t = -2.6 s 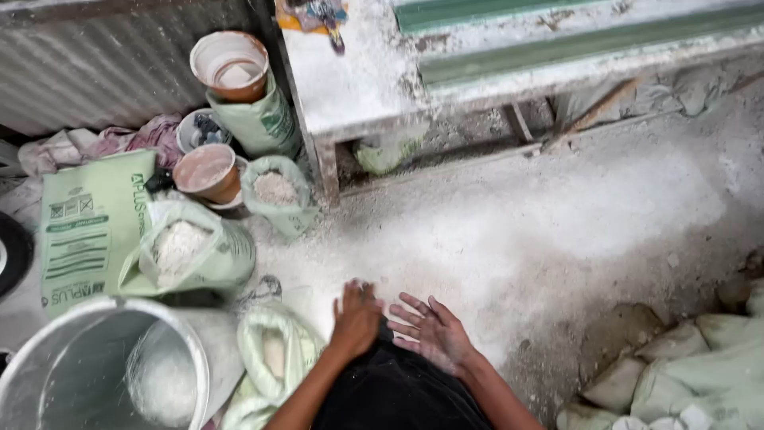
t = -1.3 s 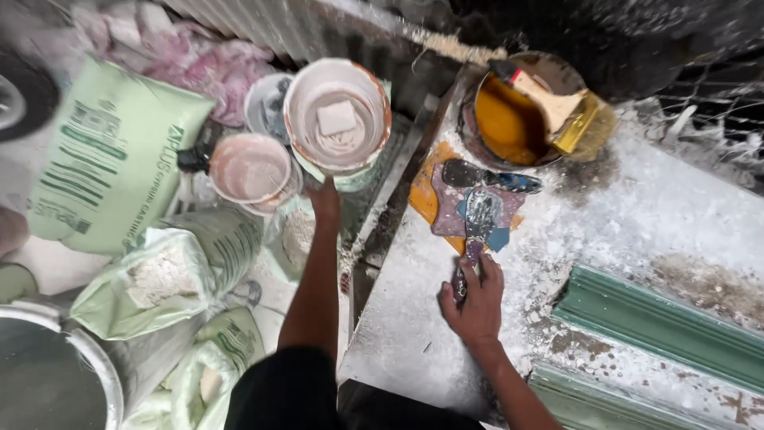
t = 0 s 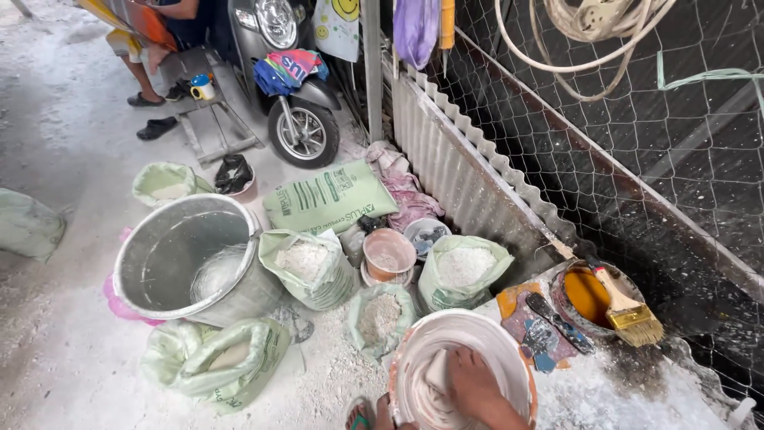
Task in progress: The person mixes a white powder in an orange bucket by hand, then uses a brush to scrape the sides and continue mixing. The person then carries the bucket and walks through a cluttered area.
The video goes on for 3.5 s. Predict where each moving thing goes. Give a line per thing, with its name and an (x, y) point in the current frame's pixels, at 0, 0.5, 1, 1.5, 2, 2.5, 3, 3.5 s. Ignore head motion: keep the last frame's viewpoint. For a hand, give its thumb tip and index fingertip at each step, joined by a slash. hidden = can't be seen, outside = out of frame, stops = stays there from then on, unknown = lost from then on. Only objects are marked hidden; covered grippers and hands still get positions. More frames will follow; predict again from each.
orange plaster-coated bucket: (462, 373) (491, 404) stops
white plastic scoop: (439, 371) (482, 375) (489, 385) (490, 386) (487, 396) (490, 392) (490, 406) (500, 415)
left hand: (414, 425)/(392, 395) (480, 410)/(459, 356) (479, 397)/(461, 367) (479, 381)/(471, 361) (487, 381)/(453, 365) (501, 413)/(469, 362) (501, 423)/(476, 378) outside/(486, 390)
right hand: (452, 393)/(453, 348) (485, 406)/(487, 386) (501, 393)/(502, 378) (514, 382)/(495, 377) (501, 384)/(497, 371) (508, 394)/(489, 386) (499, 423)/(507, 383) outside/(506, 393)

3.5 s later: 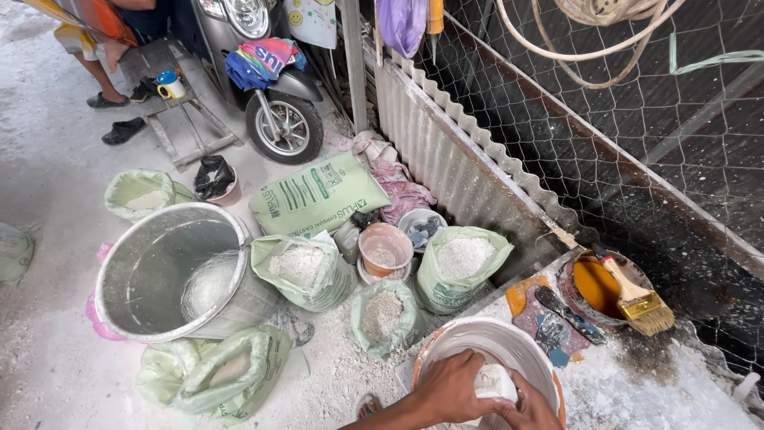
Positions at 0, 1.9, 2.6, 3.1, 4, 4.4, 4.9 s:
white plastic scoop: (494, 383) (487, 405) (471, 382) (503, 364) (485, 363) (486, 355) (491, 352)
purple-handled putty knife: (550, 336) (649, 377) (458, 369) (464, 368) (450, 388) (452, 353) (455, 366)
left hand: (508, 407)/(481, 363) (489, 395)/(491, 371) (466, 370)/(459, 360) (468, 383)/(455, 363) (447, 391)/(440, 357) (449, 387)/(437, 352) (439, 394)/(424, 372)
right hand: (494, 400)/(499, 363) (616, 409)/(630, 398) (476, 408)/(472, 361) (496, 387)/(505, 349) (478, 381)/(493, 343) (476, 377)/(507, 353) (477, 370)/(508, 343)

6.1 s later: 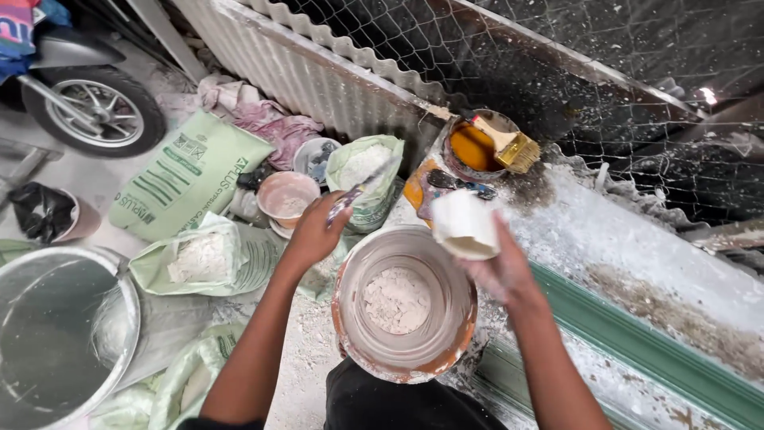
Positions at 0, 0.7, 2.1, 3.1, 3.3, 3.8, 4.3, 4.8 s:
orange plaster-coated bucket: (403, 303) (393, 312) (361, 273) (362, 259) (360, 271) (357, 265) (380, 258) (358, 294)
white plastic scoop: (466, 226) (427, 261) stops
purple-handled putty knife: (355, 193) (425, 223) stops
left hand: (347, 213)/(344, 195) (382, 233)/(387, 225) (356, 243)/(332, 221) (313, 211)/(322, 208) (327, 250)/(331, 222) (298, 296)/(267, 261) (281, 220)/(279, 211) (323, 284)/(325, 253)
right hand: (496, 211)/(466, 210) (468, 273)/(473, 249) (399, 245)/(399, 210) (428, 280)/(435, 259) (411, 251)/(417, 220) (401, 220)/(412, 203) (436, 267)/(431, 250) (406, 234)/(396, 219)

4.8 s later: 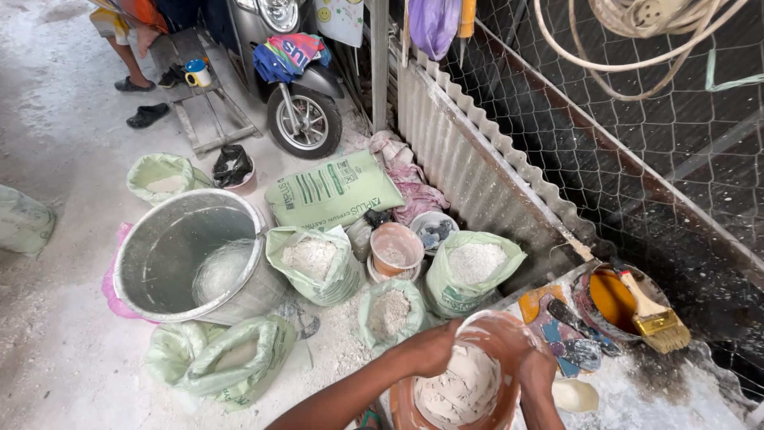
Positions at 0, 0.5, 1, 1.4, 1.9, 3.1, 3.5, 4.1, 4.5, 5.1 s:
orange plaster-coated bucket: (466, 376) (473, 364) (474, 357) (485, 354) (485, 354) (441, 358) (441, 359) (448, 356) (460, 346) (485, 347)
purple-handled putty knife: (575, 352) (575, 352) (541, 329) (533, 360) (455, 341) (428, 323) hidden hidden hidden hidden
left hand: (445, 348)/(456, 320) (419, 342)/(421, 317) (418, 340)/(419, 309) (461, 337)/(454, 308) (462, 348)/(452, 316) (466, 337)/(469, 325) (457, 348)/(456, 344) (473, 340)/(462, 317) (471, 332)/(478, 326) (484, 336)/(483, 333)
right hand: (525, 348)/(520, 328) (517, 339)/(527, 316) (548, 338)/(545, 319) (523, 380)/(529, 376) (555, 364)/(581, 348) (459, 314)/(439, 292) (459, 314)/(449, 291) (484, 317)/(465, 294) (471, 301)/(466, 289) (482, 301)/(472, 290)

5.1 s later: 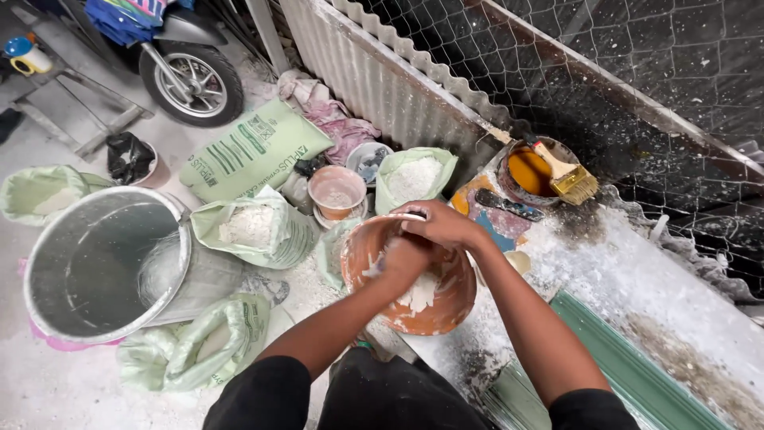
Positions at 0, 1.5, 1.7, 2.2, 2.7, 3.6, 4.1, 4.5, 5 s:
orange plaster-coated bucket: (408, 274) (406, 270) (405, 268) (405, 271) (390, 271) (384, 260) stops
purple-handled putty knife: hidden hidden hidden hidden (428, 281) (410, 288) (407, 285) (333, 243) (400, 295)
left hand: (423, 257)/(423, 253) (390, 255)/(385, 247) (395, 265)/(394, 265) (425, 298)/(423, 297) (414, 281)/(408, 284) (416, 308)/(406, 309) (412, 308)/(392, 304) (340, 258)/(342, 250) (399, 302)/(392, 302)
right hand: (403, 227)/(392, 219) (380, 217)/(377, 214) (389, 213)/(385, 209) (393, 214)/(390, 211) (377, 205)/(376, 203) (371, 194)/(371, 194) (367, 198)/(368, 197) (363, 204)/(362, 206) (369, 196)/(369, 196)

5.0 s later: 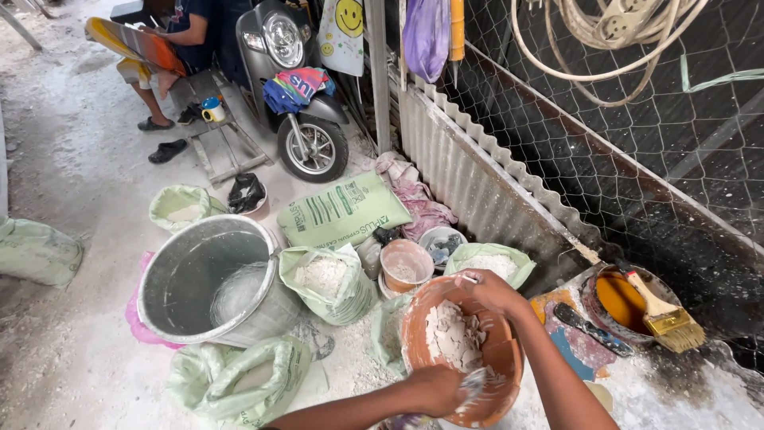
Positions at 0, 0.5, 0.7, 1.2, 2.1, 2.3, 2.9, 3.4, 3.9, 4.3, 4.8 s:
orange plaster-coated bucket: (462, 349) (464, 352) (459, 357) (463, 359) (489, 344) (506, 350) (504, 371) (498, 369) (507, 365) (506, 364) (506, 359)
purple-handled putty knife: (466, 388) (472, 369) (454, 416) (451, 397) (484, 383) (497, 394) (519, 408) (537, 418) (513, 416) (550, 425) outside
left hand: (464, 396)/(455, 393) (486, 346)/(480, 356) (487, 381)/(487, 379) (478, 388)/(476, 385) (499, 368)/(490, 373) (506, 389)/(500, 393) (512, 381)/(506, 379) (530, 363)/(529, 366) (546, 397)/(520, 397) (556, 387)/(549, 403) (558, 415)/(550, 423)
right hand: (456, 282)/(454, 282) (457, 284)/(454, 283) (446, 291)/(447, 290) (452, 298)/(448, 296) (529, 303)/(524, 294) (563, 322)/(568, 300) (501, 324)/(490, 306) (494, 321)/(485, 305) (510, 314)/(498, 305) (520, 318)/(505, 308) (525, 306)/(511, 303)

